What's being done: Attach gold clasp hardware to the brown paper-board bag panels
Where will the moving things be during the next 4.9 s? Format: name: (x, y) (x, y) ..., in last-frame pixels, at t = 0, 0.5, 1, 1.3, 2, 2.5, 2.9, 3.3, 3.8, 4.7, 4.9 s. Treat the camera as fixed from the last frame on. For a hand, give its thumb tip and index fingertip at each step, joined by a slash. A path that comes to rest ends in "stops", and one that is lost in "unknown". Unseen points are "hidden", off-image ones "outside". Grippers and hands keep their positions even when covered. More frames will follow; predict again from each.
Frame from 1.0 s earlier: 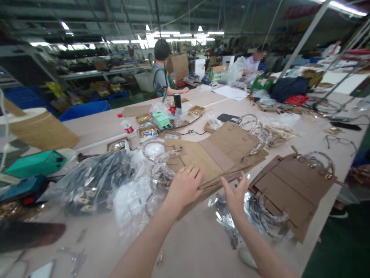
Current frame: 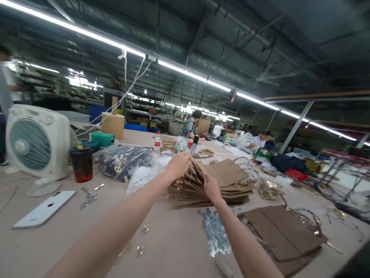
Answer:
stack of brown bag panels with handles: (211, 182) (214, 178) (216, 177) (217, 179) (216, 178) (214, 177) (214, 177) (216, 175) (213, 177) stops
right hand: (204, 175)/(202, 178) (214, 169)/(213, 174) (215, 169)/(213, 174) (205, 170)/(209, 169) unknown

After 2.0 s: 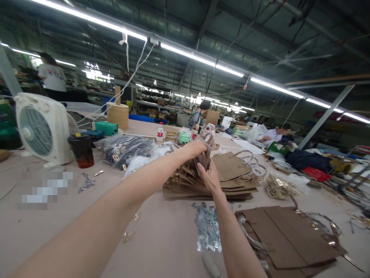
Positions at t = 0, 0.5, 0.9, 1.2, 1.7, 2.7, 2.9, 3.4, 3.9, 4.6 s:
left hand: (202, 152)/(205, 155) (182, 159)/(183, 159) (201, 149)/(204, 149) (199, 172)/(205, 161) (198, 162)/(197, 159) unknown

